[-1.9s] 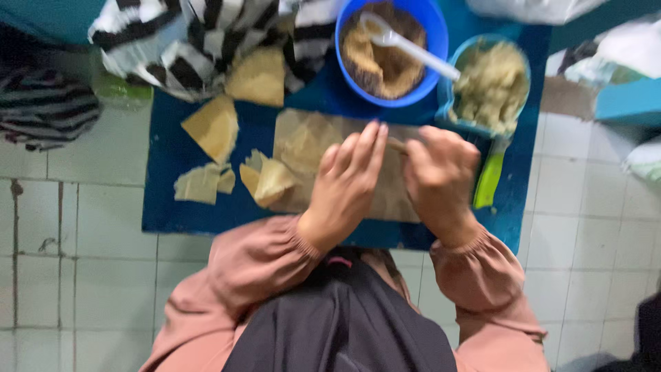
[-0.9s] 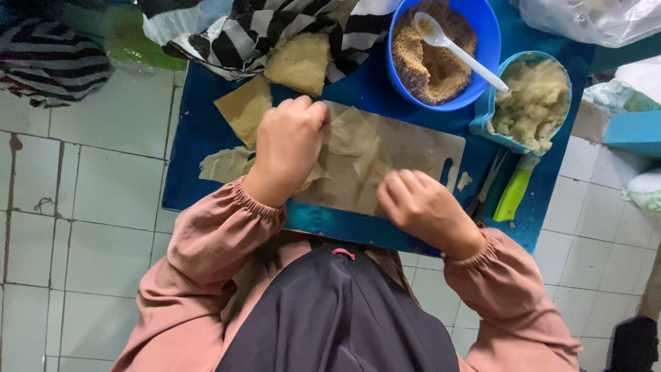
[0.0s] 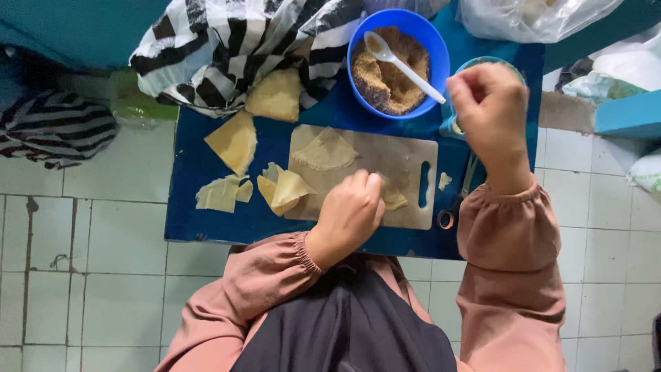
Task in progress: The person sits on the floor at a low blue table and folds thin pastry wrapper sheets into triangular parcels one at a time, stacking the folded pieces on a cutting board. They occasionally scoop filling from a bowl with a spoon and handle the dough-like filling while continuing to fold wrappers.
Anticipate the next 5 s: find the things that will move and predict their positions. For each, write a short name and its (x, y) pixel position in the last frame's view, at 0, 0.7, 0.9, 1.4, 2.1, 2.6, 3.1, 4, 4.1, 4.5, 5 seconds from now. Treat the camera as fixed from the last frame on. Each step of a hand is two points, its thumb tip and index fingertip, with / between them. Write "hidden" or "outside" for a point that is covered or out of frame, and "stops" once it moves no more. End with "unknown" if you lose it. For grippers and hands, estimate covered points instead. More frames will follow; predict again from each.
white plastic spoon: (404, 68) (420, 76) (450, 80) (418, 197) (431, 103) (406, 80) stops
thin pastry wrapper with filling: (390, 195) (377, 193) (374, 194) (371, 194) (375, 191) (373, 191) (368, 186) stops
left hand: (376, 199)/(372, 189) (360, 204)/(363, 173) (353, 202)/(356, 175) (351, 202)/(353, 181) (365, 199)/(367, 184) (370, 207)/(365, 202) (367, 205)/(371, 180) (363, 199)/(359, 195) (359, 201)/(359, 195) (360, 200)/(357, 195) (359, 197)/(361, 189)
right hand: (447, 84)/(454, 81) (433, 68)/(429, 70) (480, 62)/(466, 68) (444, 195)/(433, 195) (448, 119)/(462, 120) (393, 207)/(403, 206) (381, 203)/(385, 187) (383, 195)/(386, 192) (382, 197)/(386, 194) (381, 199)/(384, 193) (383, 192)/(386, 187)

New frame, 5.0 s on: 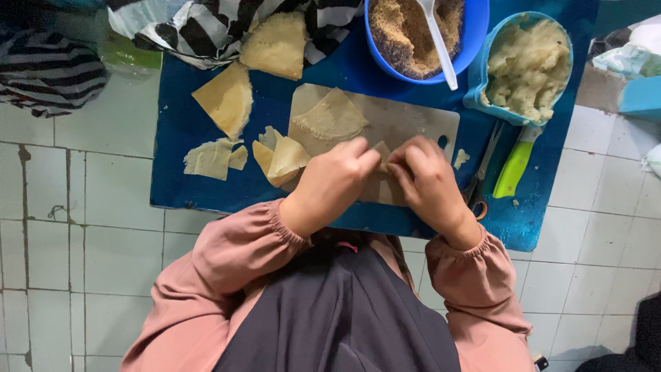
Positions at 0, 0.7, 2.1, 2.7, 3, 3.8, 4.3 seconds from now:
white plastic spoon: (438, 39) (438, 39) (438, 39) (438, 39) (437, 29) (472, 44) (499, 53)
thin pastry wrapper with filling: (332, 117) (332, 117) (332, 117) (373, 149) (378, 153) (374, 158) (366, 159)
left hand: (365, 171)/(369, 163) (366, 161)/(362, 148) (309, 116)/(296, 105) (348, 148)/(346, 138) (354, 155)/(351, 142) (352, 165)/(356, 141) (345, 172)/(346, 140)
right hand: (392, 167)/(396, 162) (382, 166)/(383, 155) (467, 87)/(464, 83) (409, 147)/(403, 130) (451, 76)/(452, 27) (492, 41)/(495, 40) (567, 45)/(551, 45)

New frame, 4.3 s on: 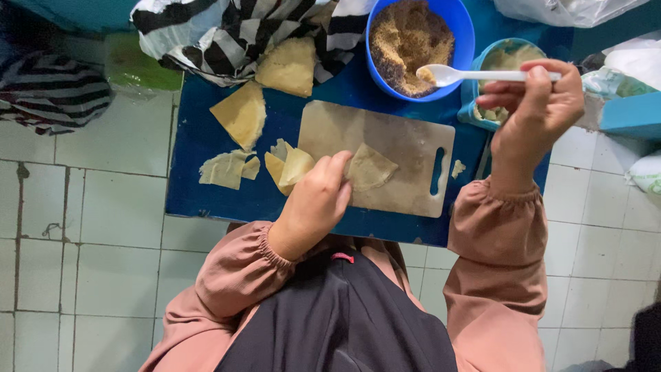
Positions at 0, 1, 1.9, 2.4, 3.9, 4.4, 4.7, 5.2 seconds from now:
white plastic spoon: (483, 75) (404, 175) (420, 52) stops
thin pastry wrapper with filling: (370, 168) (372, 164) (370, 163) (367, 156) (365, 155) (366, 154) (372, 159) (370, 150)
left hand: (348, 183)/(349, 152) (355, 174)/(352, 144) (359, 179)/(361, 167) (358, 179)/(365, 164) (351, 173)/(352, 165) (354, 175)/(362, 162) (356, 165)/(367, 144) (355, 161)/(361, 135)
right hand: (541, 69)/(528, 69) (422, 201)/(427, 199) (391, 169)/(395, 167) (382, 175)/(379, 164) (373, 166)/(376, 159) (369, 172)/(374, 164) (374, 170)/(377, 157) (379, 168)/(376, 143)

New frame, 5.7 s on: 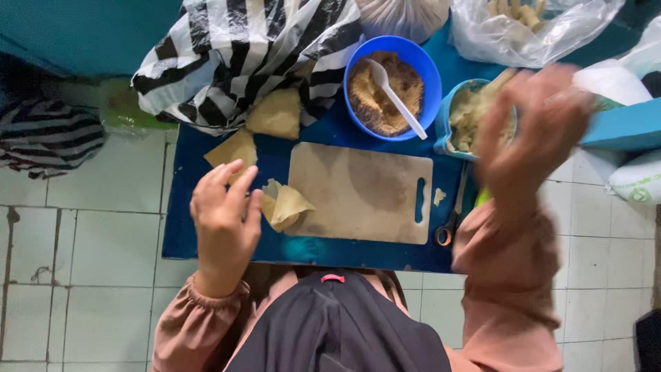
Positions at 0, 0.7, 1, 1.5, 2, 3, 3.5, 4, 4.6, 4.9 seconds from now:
stack of triangular pastry wrappers: (276, 114) (276, 114) (276, 114) (264, 99) (291, 125) (320, 200) (320, 225) (300, 207) (339, 249) (354, 233)
curled pastry wrapper: (290, 205) (278, 188) (303, 164) (278, 203) stops
thin triangular pastry wrapper: hidden hidden hidden hidden hidden (367, 212) (373, 211) (378, 210) (363, 219) (383, 206)
left hand: (257, 192)/(254, 167) (275, 205)/(266, 200) (291, 209)/(277, 194) (238, 183)/(228, 175) (256, 131)/(291, 119) (309, 201)/(312, 178) (307, 222)/(302, 202) (286, 206)/(280, 186) (359, 232)/(367, 227) (377, 222)/(371, 206)
right hand: (505, 98)/(512, 91) (300, 192)/(300, 184) (319, 156)/(320, 156) (275, 116)/(278, 94) (320, 137)/(315, 125) (406, 181)/(398, 183) (373, 215)/(353, 188) (395, 196)/(389, 189) (395, 232)/(383, 214) (395, 203)/(394, 196)

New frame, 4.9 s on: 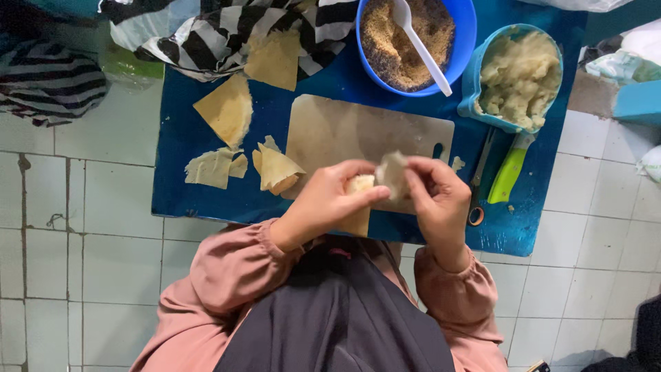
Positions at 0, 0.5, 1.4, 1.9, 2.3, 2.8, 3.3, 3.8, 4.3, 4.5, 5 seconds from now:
stack of triangular pastry wrappers: (357, 203) (351, 190) (357, 164) (364, 159) (363, 163) (335, 197) (344, 211) (343, 213) (346, 211) (336, 215) (321, 207)
thin triangular pastry wrapper: (391, 175) (383, 177) (400, 146) stops
thin triangular pastry wrapper: hidden hidden hidden hidden (396, 161) (436, 167) (379, 187) (376, 190) (370, 189) (386, 195) (456, 174)
left hand: (384, 192)/(379, 174) (369, 175)/(369, 161) (364, 175)/(357, 127) (366, 169)/(365, 131) (346, 163)/(349, 128) (339, 157)/(356, 167) (367, 191)/(377, 182) (367, 199)/(370, 182) (371, 194)/(371, 181) (357, 199)/(366, 190) (343, 183)/(346, 178)
right hand: (406, 172)/(406, 165) (401, 166)/(399, 158) (371, 179)/(374, 170) (383, 169)/(382, 169) (419, 161)/(409, 151) (455, 180)/(455, 171) (400, 193)/(396, 182) (397, 185)/(409, 169) (386, 194)/(389, 194) (413, 177)/(412, 180) (463, 181)/(478, 175)

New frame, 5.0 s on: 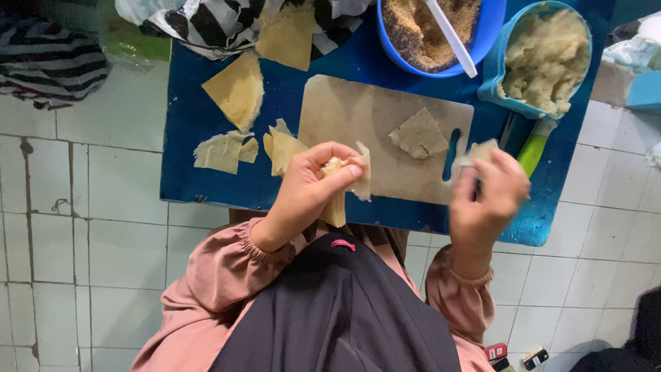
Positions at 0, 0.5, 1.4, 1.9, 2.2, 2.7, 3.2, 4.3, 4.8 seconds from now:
stack of triangular pastry wrappers: (334, 193) (374, 182) (371, 165) (369, 155) (360, 167) (332, 161) (373, 185) (319, 160) (333, 156)
thin triangular pastry wrapper: (362, 172) (418, 181) (421, 151) (414, 148) stops
thin triangular pastry wrapper: hidden hidden hidden hidden (388, 161) (457, 160) (408, 196) (419, 161) (419, 161)
left hand: (357, 170)/(360, 163) (398, 180)/(395, 171) (408, 163)/(397, 139) (358, 163)/(369, 133) (370, 169)/(375, 142) (346, 150)/(348, 139) (400, 193)/(400, 186) (309, 151)/(327, 102) (319, 150)/(330, 104)
right hand: (482, 168)/(498, 162) (434, 175)/(429, 167) (426, 160)/(433, 154) (369, 185)/(384, 174) (398, 174)/(397, 168) (467, 166)/(466, 155) (432, 193)/(425, 185) (331, 171)/(336, 161) (364, 153)/(364, 150)

